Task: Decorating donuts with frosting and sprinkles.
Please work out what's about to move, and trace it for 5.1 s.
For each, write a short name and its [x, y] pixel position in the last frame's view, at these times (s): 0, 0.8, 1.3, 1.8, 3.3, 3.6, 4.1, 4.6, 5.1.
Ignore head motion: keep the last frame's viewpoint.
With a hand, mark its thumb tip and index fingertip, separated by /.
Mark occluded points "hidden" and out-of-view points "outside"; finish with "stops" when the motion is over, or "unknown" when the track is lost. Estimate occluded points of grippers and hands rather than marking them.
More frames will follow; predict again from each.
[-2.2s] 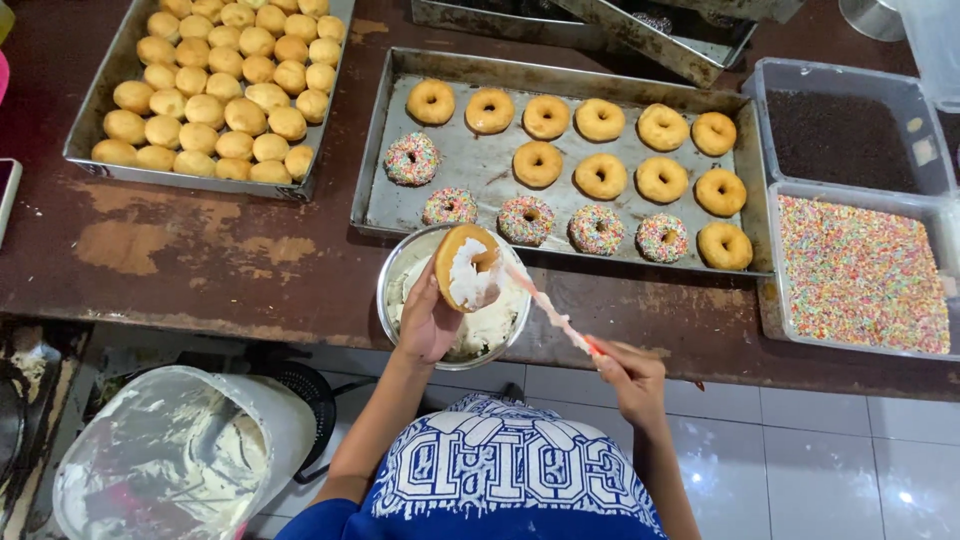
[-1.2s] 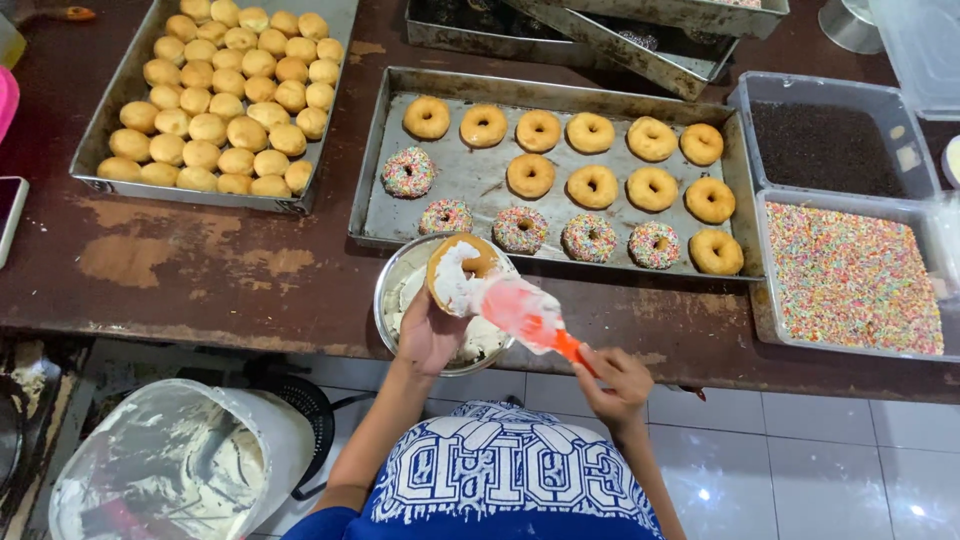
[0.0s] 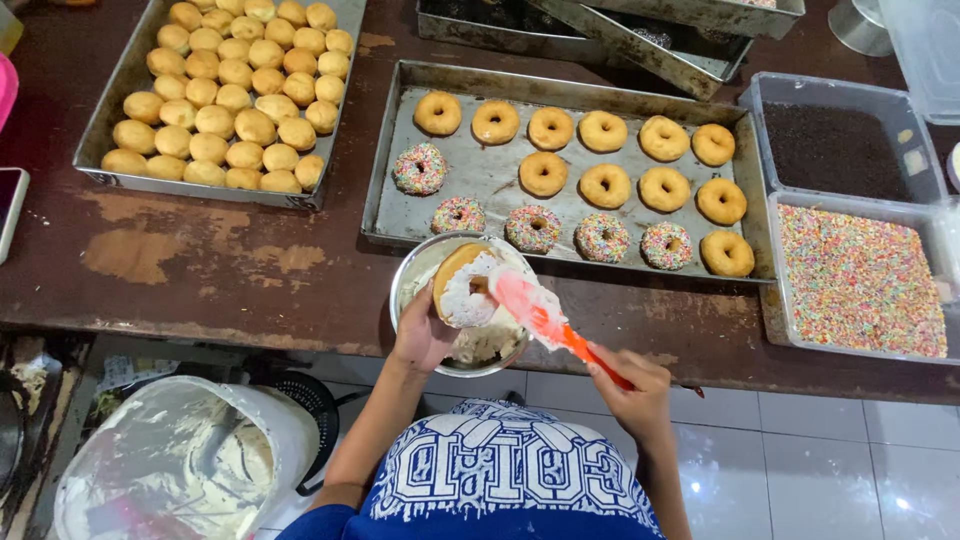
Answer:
ring donut with white frosting: [470, 285] [431, 274] [430, 272] [439, 260] [466, 260] [467, 267] [488, 296] [465, 286] [462, 290]
orange spatula: [554, 326] [519, 319] [509, 299] [521, 299] [544, 327] [588, 302] [558, 311] [584, 319] [586, 307]
left hand: [430, 280]/[461, 263] [393, 264]/[428, 256] [391, 259]/[428, 251] [400, 257]/[433, 239] [451, 276]/[450, 241] [445, 278]/[445, 241] [462, 291]/[486, 262] [426, 289]/[451, 257] [425, 293]/[447, 257]
right hand: [592, 368]/[595, 345] [565, 360]/[553, 355] [550, 351]/[552, 325] [564, 349]/[564, 324] [590, 367]/[587, 353] [629, 352]/[630, 335] [595, 361]/[593, 337] [620, 369]/[622, 348] [618, 358]/[621, 342]

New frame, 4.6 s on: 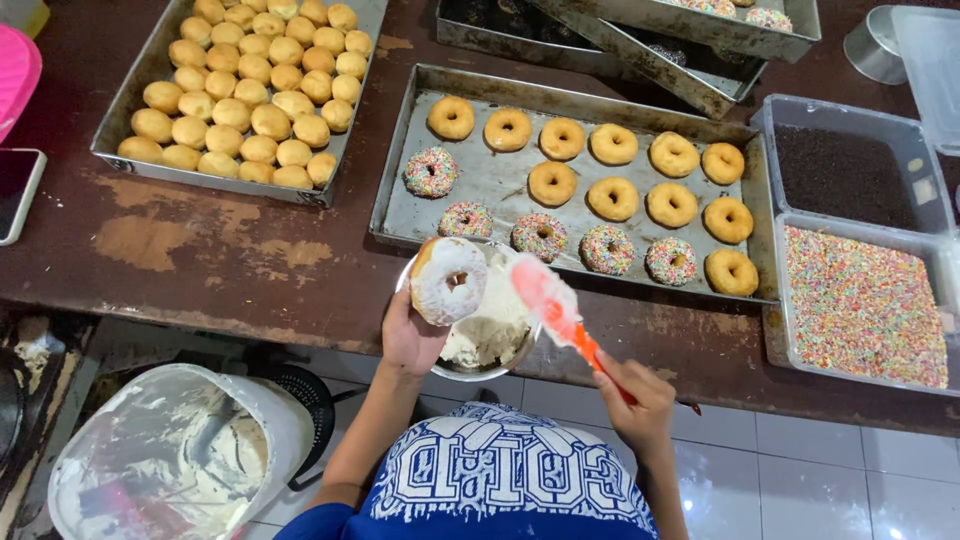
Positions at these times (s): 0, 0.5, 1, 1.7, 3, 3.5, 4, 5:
ring donut with white frosting: [449, 280] [444, 284] [448, 282] [458, 283] [462, 259] [461, 260] [461, 290] [437, 278]
orange spatula: [566, 321] [568, 309] [564, 309] [562, 317] [535, 327] [519, 329] [536, 348] [556, 306]
left hand: [408, 281]/[436, 251] [407, 285]/[432, 251] [410, 279]/[436, 248] [437, 285]/[451, 250] [426, 259]/[454, 238] [425, 263]/[450, 240] [421, 282]/[452, 267] [399, 272]/[433, 256]
right hand: [599, 373]/[602, 352] [596, 361]/[600, 346] [592, 365]/[596, 346] [593, 374]/[599, 360] [565, 369]/[566, 357] [550, 372]/[553, 363] [567, 375]/[569, 371] [580, 358]/[584, 345]

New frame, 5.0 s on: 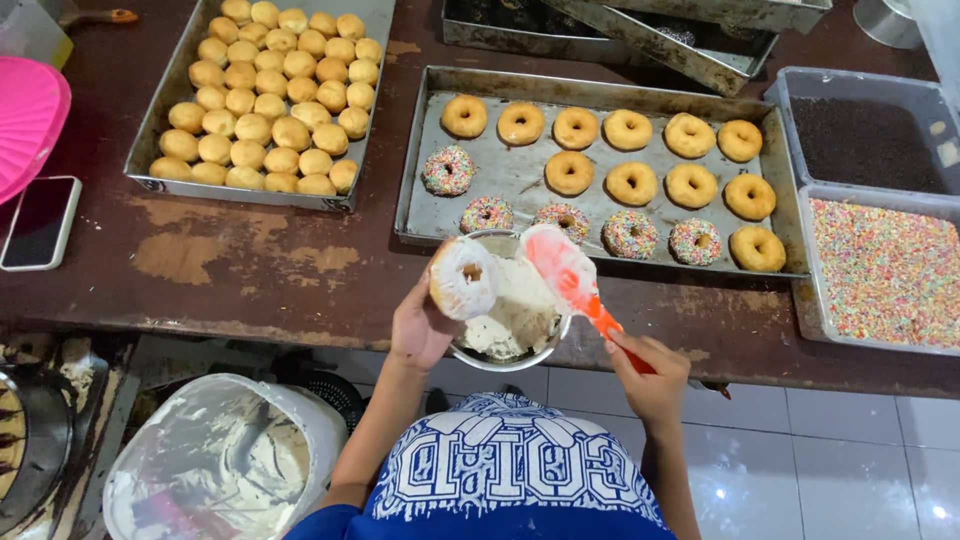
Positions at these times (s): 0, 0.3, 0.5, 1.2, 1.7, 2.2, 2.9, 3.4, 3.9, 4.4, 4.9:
ring donut with white frosting: [463, 278] [446, 259] [423, 262] [405, 276] [433, 269] [554, 313] [761, 325] [942, 288] [936, 277] [911, 259] [886, 258]
orange spatula: [583, 295] [513, 324] [524, 327] [537, 309] [486, 310] stops
left hand: [426, 274]/[457, 256] [438, 278]/[429, 235] [407, 273]/[407, 232] [371, 267]/[412, 243] [395, 255]/[431, 239] [514, 314]/[519, 272] [709, 324]/[705, 292] [676, 300]/[673, 282] [649, 295]/[646, 282] stops
right hand: [612, 345]/[615, 332] [549, 371]/[552, 356] [560, 373]/[561, 362] [551, 351]/[557, 339] [567, 324]/[582, 307] [597, 338]/[590, 312] [790, 350]/[768, 316] [952, 312]/outside [900, 289]/[905, 275] [874, 273]/[876, 261] [855, 274]/[855, 256]

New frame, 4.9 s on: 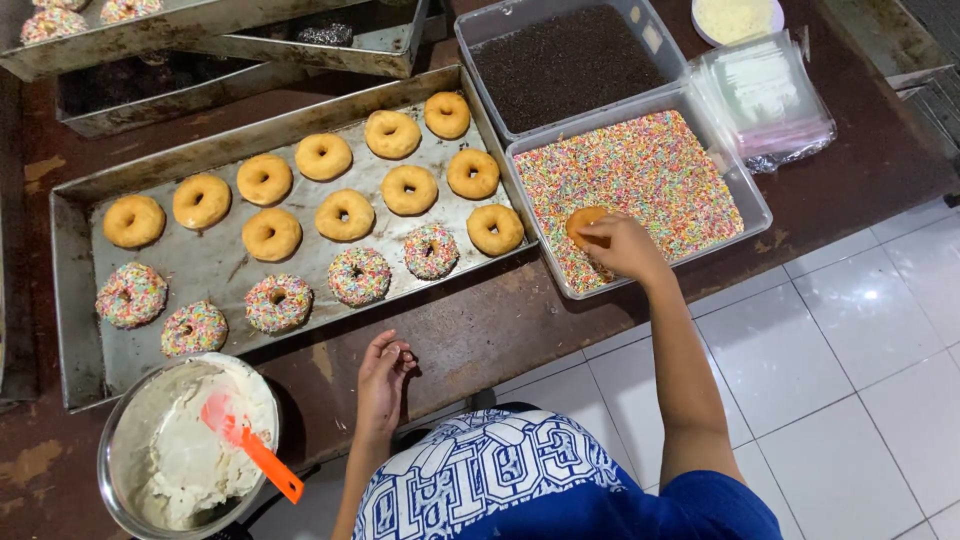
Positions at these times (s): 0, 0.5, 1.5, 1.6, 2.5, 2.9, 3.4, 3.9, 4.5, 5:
ring donut with white frosting: [591, 228] [593, 219] [594, 214] [597, 215] [253, 233] [137, 269] [154, 271] [181, 269] stops
orange spatula: [247, 442] [247, 442] [247, 442] [247, 442] [247, 442] [247, 442] [247, 442] [247, 442] [247, 442] [266, 424]
golden ring donut: [271, 234] [271, 234] [271, 234] [271, 234] [271, 234] [271, 234] [271, 234] [236, 238] [119, 276] [164, 503]
left hand: [393, 348]/[394, 333] [389, 350]/[391, 334] [384, 353]/[387, 339] [379, 358]/[383, 342] outside outside outside outside outside [127, 539]/[135, 488]
right hand: [584, 246]/[579, 227] [621, 200]/[609, 201] [581, 222]/[596, 204] [609, 210]/[618, 196] [288, 186]/[272, 190] [144, 223]/[142, 242] [163, 222]/[197, 232] [199, 219]/[215, 196] [105, 287]/[95, 254] outside/[154, 490]

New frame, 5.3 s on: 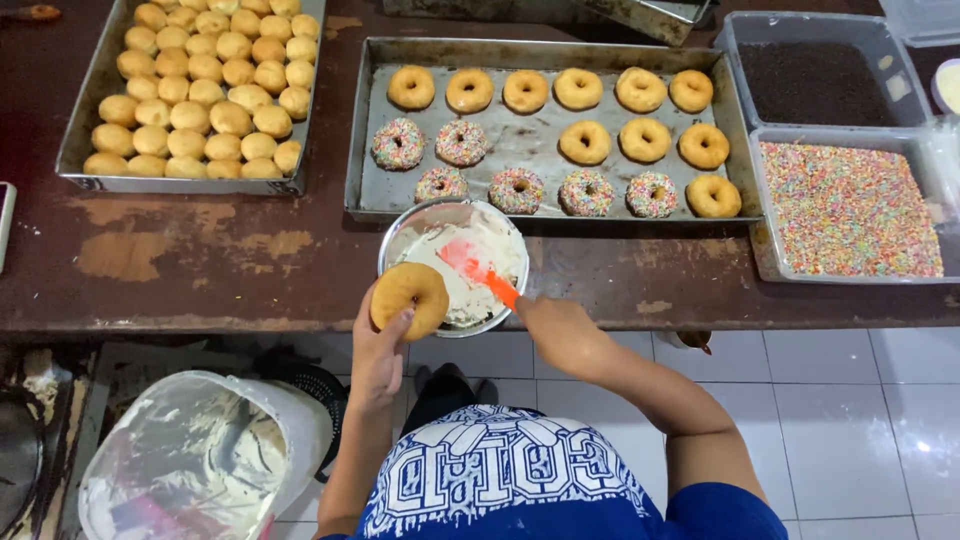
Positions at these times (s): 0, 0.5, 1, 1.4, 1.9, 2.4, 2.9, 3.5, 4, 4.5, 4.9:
orange spatula: [486, 276] [477, 258] [510, 272] [540, 269] [504, 302] [484, 303] [488, 312] [541, 291] [486, 329] [479, 330] [503, 290]
golden ring donut: [410, 300] [381, 280] [355, 253] [391, 236] [413, 237] [404, 228] [392, 229] [389, 256] [375, 232] [395, 235] [415, 241]
left hand: [409, 314]/[397, 280] [332, 289]/[354, 256] [295, 253]/[325, 226] [329, 231]/[361, 210] [360, 221]/[397, 210] [347, 222]/[380, 196] [351, 239]/[353, 194] [315, 245]/[355, 207] [317, 222]/[345, 192] [348, 225]/[366, 191] [359, 229]/[388, 198]
right hand: [536, 333]/[527, 316] [491, 276]/[493, 260] [534, 278]/[524, 273] [545, 315]/[544, 296] [511, 330]/[513, 313] [489, 329]/[487, 317] [497, 341]/[484, 335] [528, 322]/[523, 310] [513, 347]/[508, 329] [499, 356]/[495, 336] [508, 330]/[510, 309]

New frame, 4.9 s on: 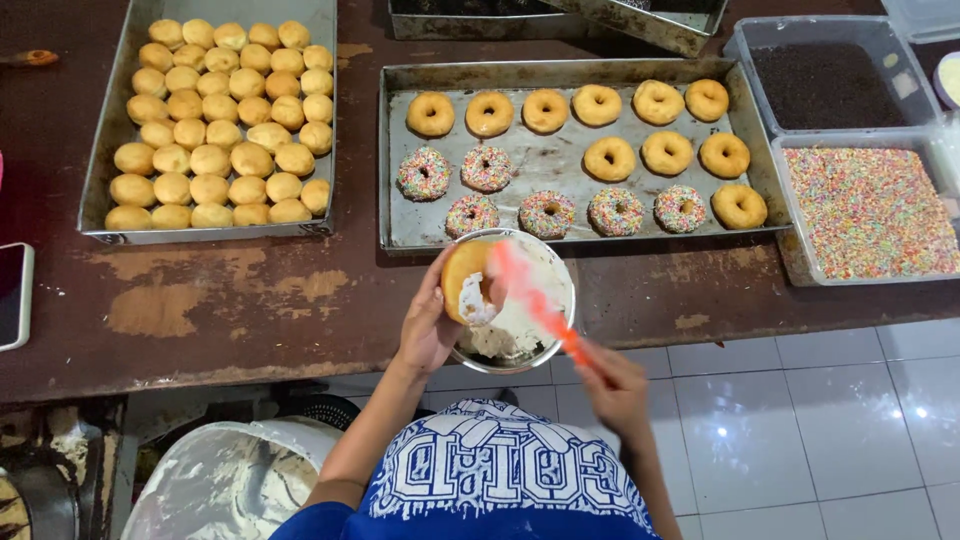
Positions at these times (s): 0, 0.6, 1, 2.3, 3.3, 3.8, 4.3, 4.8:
orange spatula: [547, 314] [582, 313] [536, 314] [531, 309] [513, 340] [486, 326] [530, 329] [515, 323]
golden ring donut: [474, 282] [451, 275] [429, 274] [448, 278] [437, 258] [431, 258] [439, 261] [440, 277]
left hand: [438, 287]/[456, 248] [409, 273]/[433, 245] [401, 277]/[423, 257] [405, 277]/[431, 243] [421, 276]/[414, 237] [412, 283]/[402, 245] [420, 285]/[408, 246] [413, 294]/[406, 254]
right hand: [581, 369]/[581, 348] [603, 370]/[608, 342] [565, 363]/[565, 339] [558, 354]/[560, 322] [561, 383]/[555, 352] [522, 366]/[519, 343] [552, 370]/[541, 367] [545, 360]/[534, 352]

